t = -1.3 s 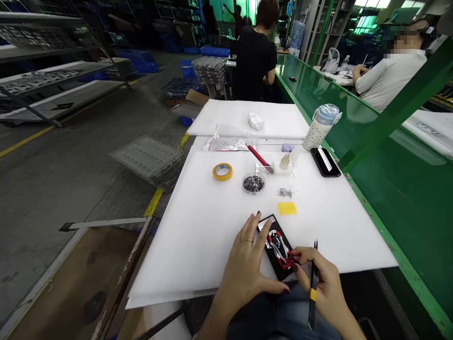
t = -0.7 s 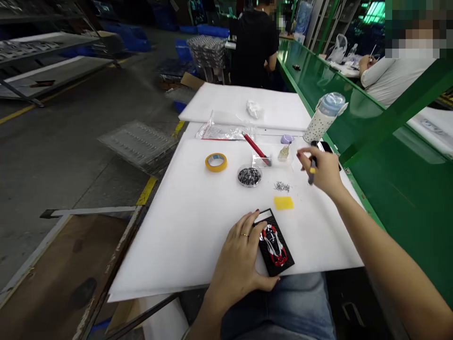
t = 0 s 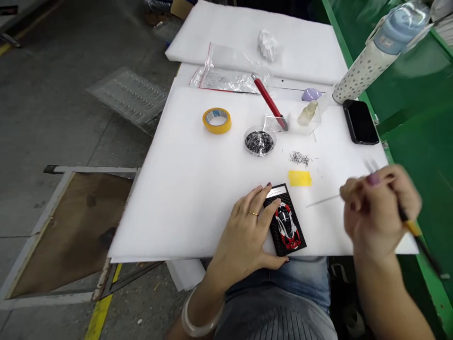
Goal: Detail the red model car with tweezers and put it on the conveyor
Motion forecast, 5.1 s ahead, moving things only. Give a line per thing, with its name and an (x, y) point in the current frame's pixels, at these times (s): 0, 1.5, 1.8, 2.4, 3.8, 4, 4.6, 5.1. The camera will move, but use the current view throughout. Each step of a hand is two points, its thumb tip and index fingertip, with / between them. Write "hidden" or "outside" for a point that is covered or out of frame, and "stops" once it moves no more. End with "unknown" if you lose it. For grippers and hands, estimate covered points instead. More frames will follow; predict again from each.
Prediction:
red and white model car on black base: (285, 223) (285, 224) (287, 226) (287, 230) (291, 230) (293, 235) (290, 233) (289, 232)
black tweezers with yellow band: (406, 221) (399, 161) (348, 117) (395, 147) (347, 181) (338, 185) (356, 184) (350, 184)
thin applicator needle with dark ball head: (333, 198) (344, 132) (332, 92) (315, 101) stops
left hand: (284, 255)/(278, 202) (279, 257)/(279, 202) (281, 261)/(280, 201) (293, 300)/(280, 203) (300, 302)/(284, 203) (302, 299)/(287, 205) (297, 304)/(284, 205) (296, 305)/(282, 206)
right hand: (361, 165)/(374, 186) (379, 113)/(373, 136) (345, 75)/(340, 93) (403, 109)/(341, 130) (306, 184)/(315, 189) (296, 190)/(308, 192) (318, 175)/(324, 184) (311, 172)/(321, 183)

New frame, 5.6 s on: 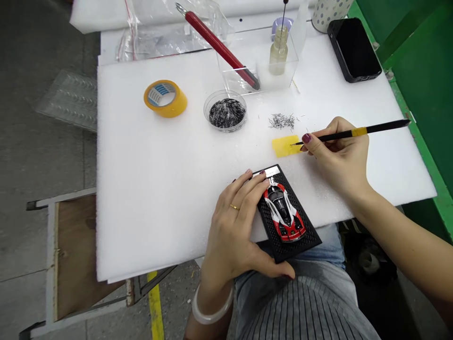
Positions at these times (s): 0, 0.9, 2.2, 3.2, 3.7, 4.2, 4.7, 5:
red and white model car on black base: (284, 212) (281, 204) stops
black tweezers with yellow band: (350, 133) (346, 189) (342, 200) stops
left hand: (304, 291)/(271, 183) (280, 225)/(266, 175) (288, 227)/(269, 175) (276, 207)/(268, 176) (275, 205)/(268, 176) (275, 203)/(268, 176) (272, 201)/(268, 177) (276, 203)/(268, 177)
right hand: (297, 133)/(313, 144) (305, 179)/(322, 195) (305, 193)/(323, 206) (303, 195)/(322, 206) (308, 194)/(322, 203) (303, 193)/(321, 202) stops

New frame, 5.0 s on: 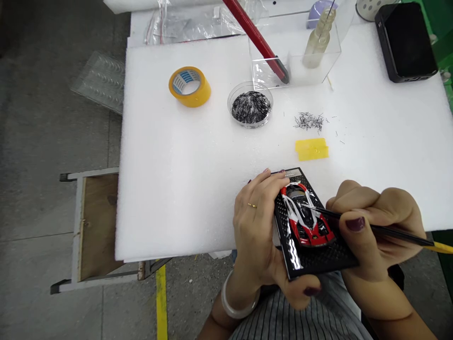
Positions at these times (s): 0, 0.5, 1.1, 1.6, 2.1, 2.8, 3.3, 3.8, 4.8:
red and white model car on black base: (305, 217) (311, 215) (315, 212) (310, 216) (336, 195) (334, 200) (330, 209) (331, 215) (410, 136)
black tweezers with yellow band: (388, 231) (433, 226) outside (379, 253) (439, 225) (428, 230) (429, 226) (418, 225) outside
left hand: (300, 215)/(291, 183) (358, 308)/(297, 185) (346, 267)/(306, 200) (281, 208)/(271, 187) (276, 211)/(274, 200) (276, 213)/(276, 204) (274, 215)/(280, 208) (272, 214)/(281, 206) (290, 211)/(279, 198)
right hand: (340, 212)/(361, 228) (390, 200)/(407, 213) (422, 220)/(427, 228) (326, 248)/(358, 242) (378, 210)/(414, 213) (374, 216)/(401, 216) (365, 221)/(398, 213) (362, 219)/(390, 213) outside

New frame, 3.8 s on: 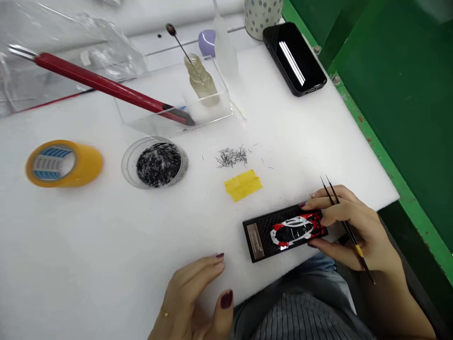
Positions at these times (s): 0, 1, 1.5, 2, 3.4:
red and white model car on black base: (290, 231) (332, 132) (379, 129) (417, 126) (417, 126)
black tweezers with yellow band: (348, 231) (394, 155) hidden hidden outside
left hand: (217, 279)/(223, 267) (239, 261)/(227, 247) (236, 288)/(232, 267) (235, 299)/(238, 292) (237, 264)/(229, 251)
right hand: (310, 236)/(325, 229) (371, 138)/(370, 129) unknown

